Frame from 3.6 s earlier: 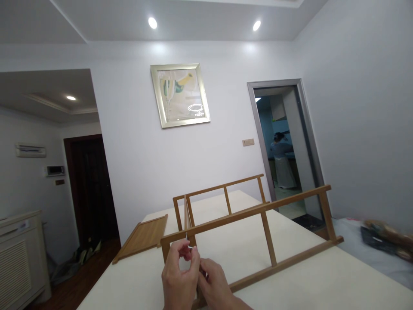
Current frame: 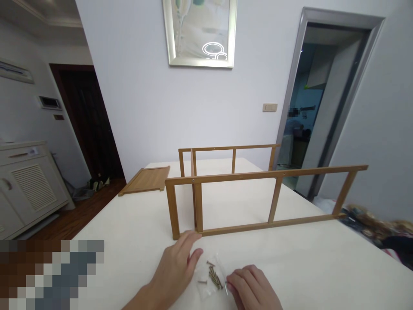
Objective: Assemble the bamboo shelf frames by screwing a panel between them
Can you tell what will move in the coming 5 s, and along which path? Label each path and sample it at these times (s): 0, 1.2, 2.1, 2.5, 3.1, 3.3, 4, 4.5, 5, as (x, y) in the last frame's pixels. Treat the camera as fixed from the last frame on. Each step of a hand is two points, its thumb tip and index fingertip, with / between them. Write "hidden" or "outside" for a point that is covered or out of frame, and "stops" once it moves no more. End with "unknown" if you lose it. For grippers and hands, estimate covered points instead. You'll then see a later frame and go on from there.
bamboo shelf frame assembly: (252, 200) (251, 194) (251, 189) (248, 193) (255, 200) (252, 199) stops
small metal hex key: (226, 288) (218, 227) (223, 223) (223, 228) (236, 274) (235, 286) (218, 277) (215, 271) (215, 269)
left hand: (197, 249)/(201, 238) (193, 239)/(196, 239) (169, 208)/(191, 214) (188, 213)/(201, 225) (198, 224)/(205, 231) (199, 224)/(205, 231) (199, 228)/(205, 235) (200, 229)/(207, 236) (201, 229)/(209, 238)
right hand: (233, 280)/(225, 280) (229, 231)/(222, 234) (233, 226)/(224, 231) (230, 229)/(224, 236) (235, 276)/(235, 255) (234, 286)/(224, 271) (227, 287)/(223, 291) (224, 284)/(220, 291) (226, 283)/(219, 291)

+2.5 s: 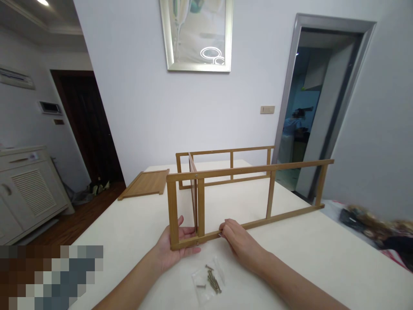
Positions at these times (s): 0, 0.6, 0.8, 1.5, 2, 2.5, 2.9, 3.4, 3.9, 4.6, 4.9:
bamboo shelf frame assembly: (245, 196) (252, 204) (249, 203) (245, 204) (248, 205) stops
small metal hex key: (221, 232) (233, 279) (231, 291) (216, 282) (212, 276) stops
left hand: (186, 217)/(200, 229) (197, 229)/(203, 235) (197, 228)/(203, 236) (197, 232)/(203, 239) (199, 233)/(206, 241) stops
right hand: (228, 233)/(222, 240) (232, 281)/(232, 259) (231, 291)/(222, 276) (224, 292)/(220, 297) (221, 290)/(217, 297) (223, 288)/(216, 296) (219, 295)/(210, 292) (221, 294)/(211, 289) (224, 295)/(210, 286) (224, 298)/(211, 288) (224, 302)/(210, 289)

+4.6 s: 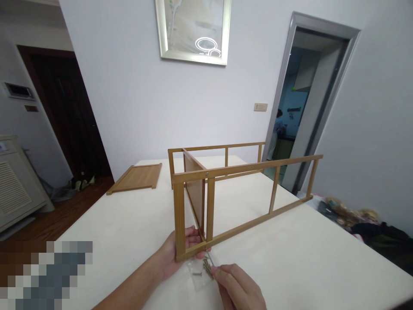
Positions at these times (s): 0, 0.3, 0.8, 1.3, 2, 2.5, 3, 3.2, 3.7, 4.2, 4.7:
right hand: (221, 280)/(209, 272) (221, 284)/(208, 273) (222, 279)/(212, 269) (220, 273)/(216, 270) (219, 273)/(221, 289) (223, 279)/(209, 278) (221, 280)/(208, 276) (218, 278)/(210, 271) (214, 276)/(211, 272) (220, 270)/(215, 272) (220, 273)/(213, 270)

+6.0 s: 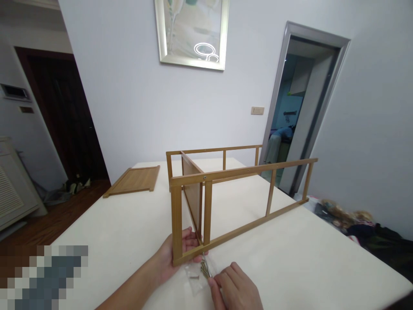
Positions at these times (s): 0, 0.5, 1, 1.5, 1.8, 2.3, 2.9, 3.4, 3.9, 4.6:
right hand: (215, 274)/(215, 290) (216, 280)/(208, 274) (218, 279)/(207, 274) (217, 276)/(209, 274) (214, 276)/(209, 271) (215, 273)/(212, 279) (217, 272)/(214, 266) (217, 276)/(213, 274) (216, 274)/(215, 277) (212, 277)/(213, 284)

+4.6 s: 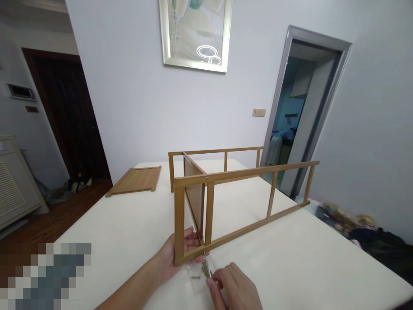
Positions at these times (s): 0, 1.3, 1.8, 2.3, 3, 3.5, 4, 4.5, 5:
right hand: (214, 277)/(215, 284) (212, 274)/(211, 276) (215, 274)/(212, 268) (218, 277)/(211, 270) (217, 275)/(215, 274) (215, 275)/(215, 283) (215, 275)/(217, 283) (214, 274)/(216, 289) (215, 277)/(210, 276)

